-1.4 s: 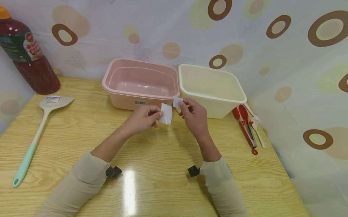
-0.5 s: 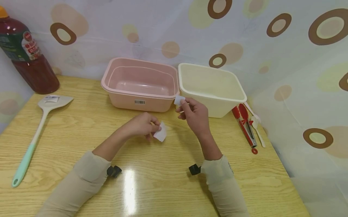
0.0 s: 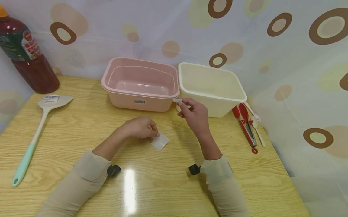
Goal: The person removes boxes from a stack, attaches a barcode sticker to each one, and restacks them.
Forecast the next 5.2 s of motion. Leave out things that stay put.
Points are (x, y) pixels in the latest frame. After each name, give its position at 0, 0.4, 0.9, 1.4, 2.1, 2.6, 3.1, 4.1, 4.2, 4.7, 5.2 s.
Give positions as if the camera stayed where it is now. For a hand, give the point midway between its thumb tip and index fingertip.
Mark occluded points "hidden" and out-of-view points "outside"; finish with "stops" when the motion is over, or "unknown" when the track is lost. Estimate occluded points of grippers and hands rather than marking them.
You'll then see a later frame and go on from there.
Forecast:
barcode sticker: (178, 101) (174, 101) (175, 102) (187, 101) (194, 110) (198, 112) (206, 111) (207, 106) stops
left hand: (162, 135) (171, 116) (177, 107) (188, 104) (195, 109) (197, 111) (204, 111) (209, 110) stops
right hand: (182, 102) (179, 103) (182, 104) (194, 103) (196, 105) (202, 107) (213, 110) (214, 107) stops

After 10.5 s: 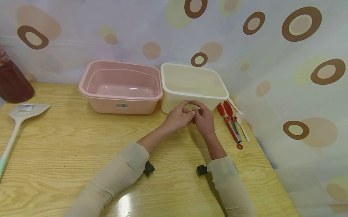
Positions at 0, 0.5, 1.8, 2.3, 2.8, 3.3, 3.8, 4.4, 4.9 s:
left hand: (195, 107) (193, 108) (194, 109) (190, 108) (181, 110) (122, 87) (68, 73) (89, 76) (94, 77)
right hand: (195, 105) (195, 107) (193, 108) (195, 107) (198, 106) (221, 97) (235, 87) (226, 85) (225, 87)

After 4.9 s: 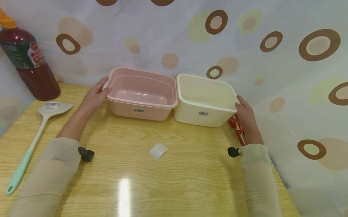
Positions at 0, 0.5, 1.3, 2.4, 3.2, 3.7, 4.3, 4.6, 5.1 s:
cream plastic box: (206, 101) (206, 101) (206, 101) (206, 101) (205, 101) (206, 101) (208, 100) (212, 97) (216, 89)
barcode sticker: (203, 113) (203, 113) (203, 113) (203, 113) (203, 113) (203, 113) (205, 113) (208, 110) (213, 102)
right hand: (239, 99) (239, 100) (239, 100) (236, 97) (236, 97) (237, 97) (240, 96) (244, 93) (250, 85)

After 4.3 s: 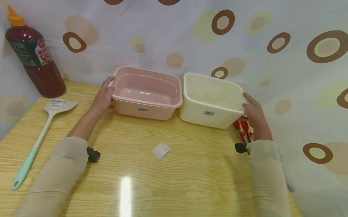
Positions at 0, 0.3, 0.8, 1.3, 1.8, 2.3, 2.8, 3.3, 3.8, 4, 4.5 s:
cream plastic box: (213, 101) (216, 98) (221, 90) (222, 78) (207, 71) (186, 64) (166, 62) (155, 64) (154, 68) (153, 70) (151, 73)
barcode sticker: (209, 113) (212, 111) (217, 103) (218, 92) (203, 86) (184, 81) (163, 79) (151, 79) (150, 82) (149, 83) (147, 87)
right hand: (245, 97) (249, 94) (256, 86) (257, 75) (243, 69) (225, 66) (208, 64) (199, 66) (197, 70) (196, 72) (193, 75)

